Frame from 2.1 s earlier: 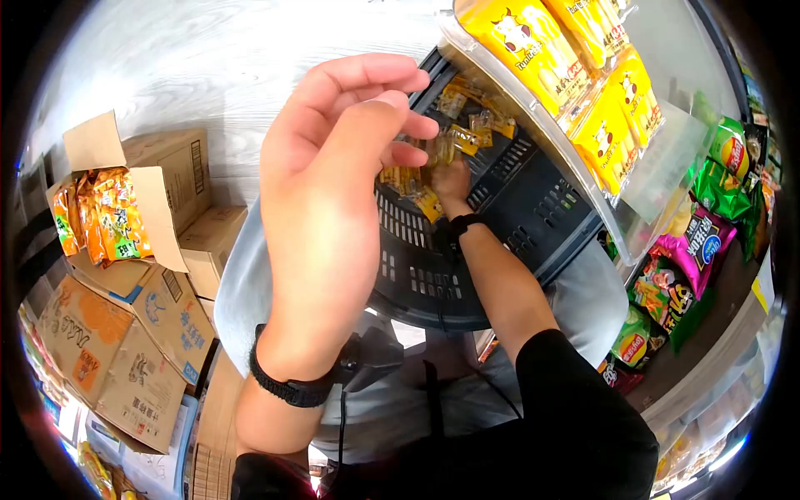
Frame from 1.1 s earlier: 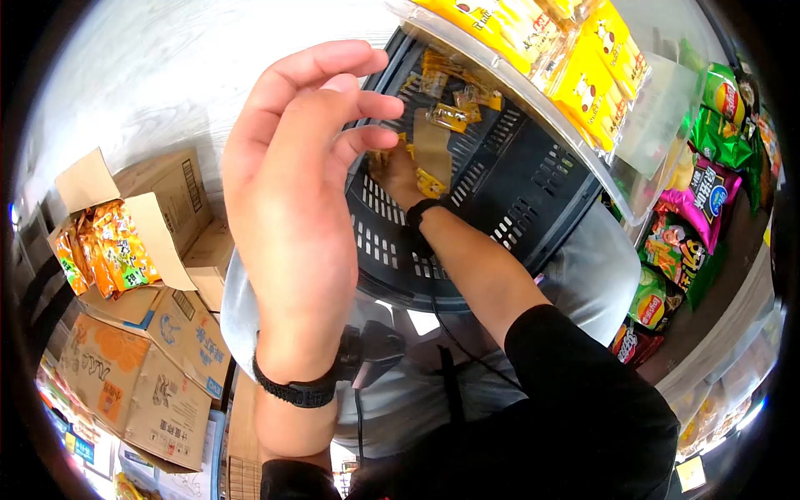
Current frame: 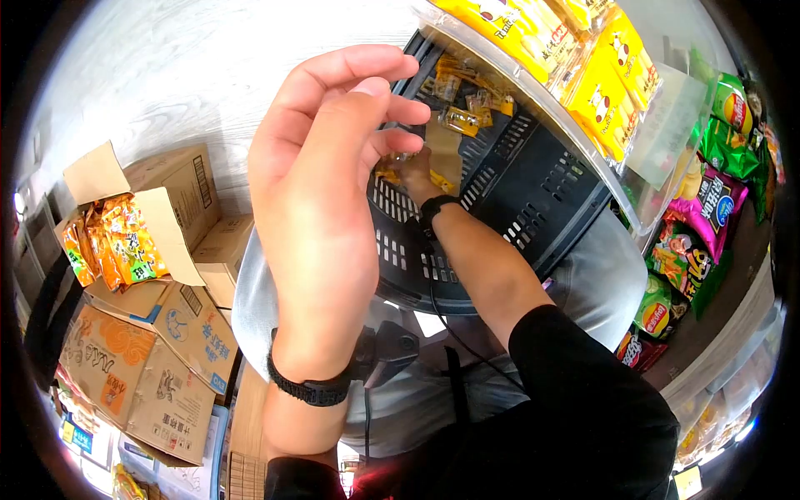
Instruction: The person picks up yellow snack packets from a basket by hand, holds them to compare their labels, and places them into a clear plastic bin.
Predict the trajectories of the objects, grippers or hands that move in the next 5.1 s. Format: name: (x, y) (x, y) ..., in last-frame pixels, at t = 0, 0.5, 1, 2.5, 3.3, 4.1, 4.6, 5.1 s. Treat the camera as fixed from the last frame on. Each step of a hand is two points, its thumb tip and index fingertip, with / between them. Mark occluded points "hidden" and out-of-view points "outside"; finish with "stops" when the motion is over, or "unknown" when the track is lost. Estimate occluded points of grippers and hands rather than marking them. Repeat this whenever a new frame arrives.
stack of yellow snack packets: (395, 167) (390, 168) (389, 167) (536, 450) outside hidden hidden hidden
right hand: (382, 150)/(402, 138) (382, 150)/(394, 140) (381, 149)/(392, 139) (446, 197)/(449, 176) (486, 237)/(492, 209) (556, 372)/(581, 323) (561, 436)/(589, 394) (563, 471)/(579, 427)

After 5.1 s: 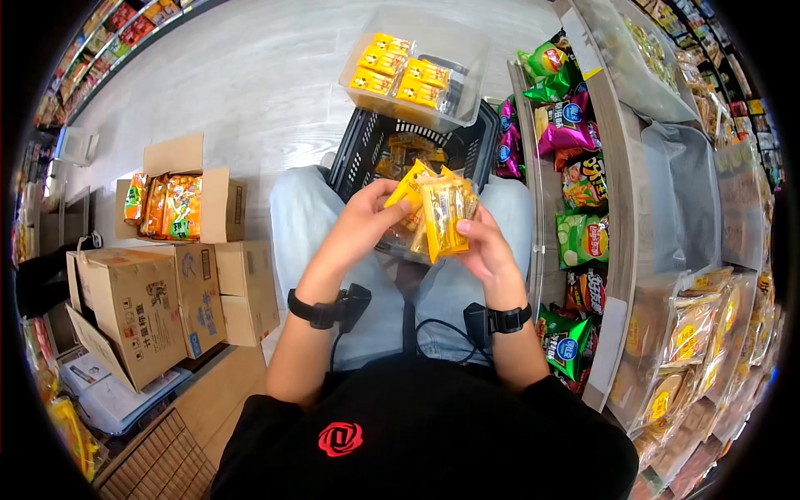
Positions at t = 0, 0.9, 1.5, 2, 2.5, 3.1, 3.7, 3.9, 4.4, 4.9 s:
stack of yellow snack packets: (432, 210) (416, 201) (388, 213) (394, 210) (373, 199) (387, 212) (393, 216) (388, 213) (380, 208) (388, 213)
small bunch of yellow snack packets: hidden hidden (473, 221) (469, 221) (439, 235) (440, 233) (452, 236) (461, 231) (469, 224) (449, 241)
left hand: (408, 197)/(410, 187) (418, 204)/(397, 176) (382, 195)/(400, 188) (392, 215)/(396, 189) (399, 209)/(386, 169) (414, 220)/(411, 192) (398, 219)/(404, 191) (386, 212)/(395, 187) (374, 203)/(385, 184) (406, 220)/(405, 198)
right hand: (456, 219)/(447, 182) (423, 223)/(450, 181) (472, 218)/(478, 185) (475, 207)/(463, 186) (454, 213)/(426, 197) (438, 216)/(439, 177) (462, 208)/(441, 192) (470, 206)/(449, 190) (481, 199)/(465, 182) (457, 214)/(440, 191)

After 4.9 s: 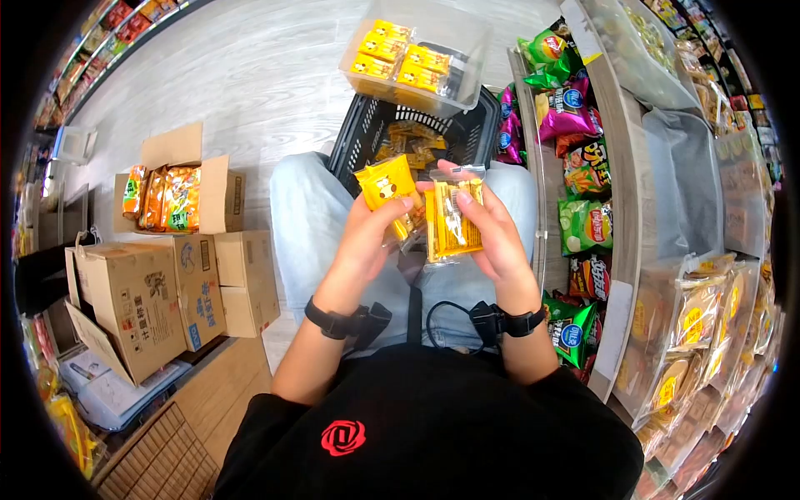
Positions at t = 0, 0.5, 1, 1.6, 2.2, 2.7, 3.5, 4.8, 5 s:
stack of yellow snack packets: (390, 191) (411, 193) (400, 191) (406, 197) (403, 195) (411, 194) (405, 147) (372, 85) (368, 87)
small bunch of yellow snack packets: (454, 217) (462, 201) (465, 200) (463, 202) (481, 194) (428, 193) (448, 164) (428, 47) (412, 33)
left hand: (409, 198)/(408, 177) (437, 207)/(412, 169) (423, 196)/(406, 168) (413, 204)/(403, 175) (399, 204)/(404, 165) (394, 197)/(402, 167) (417, 159)/(399, 134) (380, 87)/(377, 82) (374, 87)/(374, 81)
right hand: (461, 189)/(443, 168) (466, 178)/(468, 146) (490, 174)/(461, 156) (474, 201)/(460, 166) (480, 205)/(490, 194) (456, 219)/(440, 194) (453, 161)/(443, 141) (428, 42)/(429, 40) (418, 27)/(422, 28)

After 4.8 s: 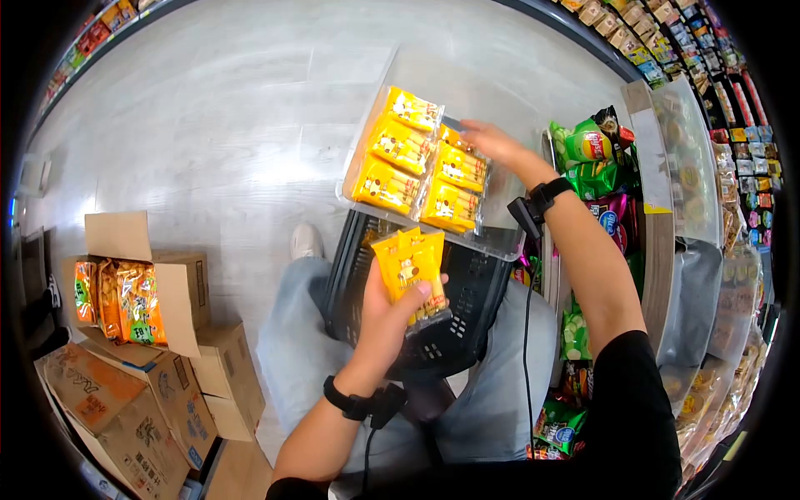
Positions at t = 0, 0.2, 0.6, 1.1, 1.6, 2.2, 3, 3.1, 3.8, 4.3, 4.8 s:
stack of yellow snack packets: (412, 272) (407, 273) (394, 268) (475, 122) (458, 137) stops
handful of yellow snack packets: hidden hidden hidden hidden hidden hidden hidden hidden (393, 277) (391, 290) (386, 304)
left hand: (427, 279)/(411, 245) (415, 273)/(405, 241) (404, 274)/(411, 251) (395, 259)/(409, 234) (391, 251)/(412, 242) (359, 245)/(381, 240) (370, 262)/(358, 250) (371, 264)/(361, 251) (378, 256)/(364, 246) stops
right hand: (459, 134)/(456, 124) (472, 138)/(471, 133) (419, 296)/(415, 223) (488, 118)/(487, 111) (460, 131)/(459, 120) (488, 136)/(490, 117) (397, 251)/(403, 237) (392, 253)/(400, 233) (394, 273)/(402, 261) (389, 285)/(392, 276) (387, 319)/(385, 310)

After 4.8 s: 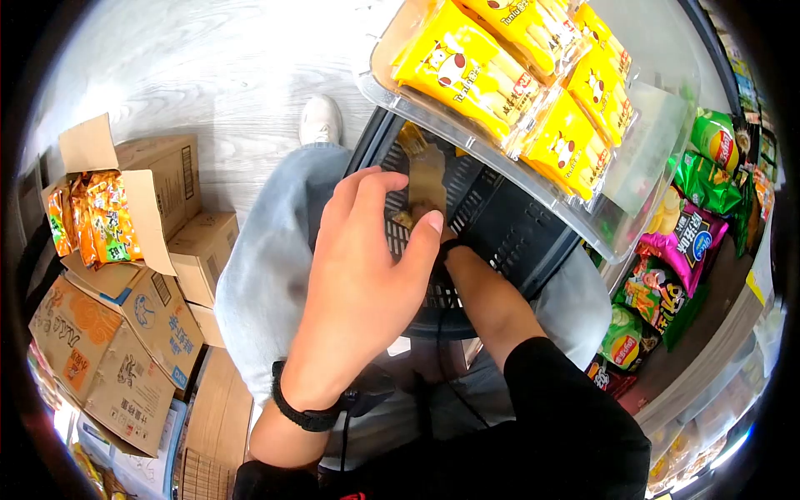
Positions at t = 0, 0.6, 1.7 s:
handful of yellow snack packets: (410, 216) (407, 153) (544, 384)
left hand: (421, 214)/(400, 181) (422, 211)/(399, 176) (459, 379)/(539, 372)
right hand: (407, 236)/(406, 222) (401, 149)/(414, 136) (567, 379)/(562, 332)

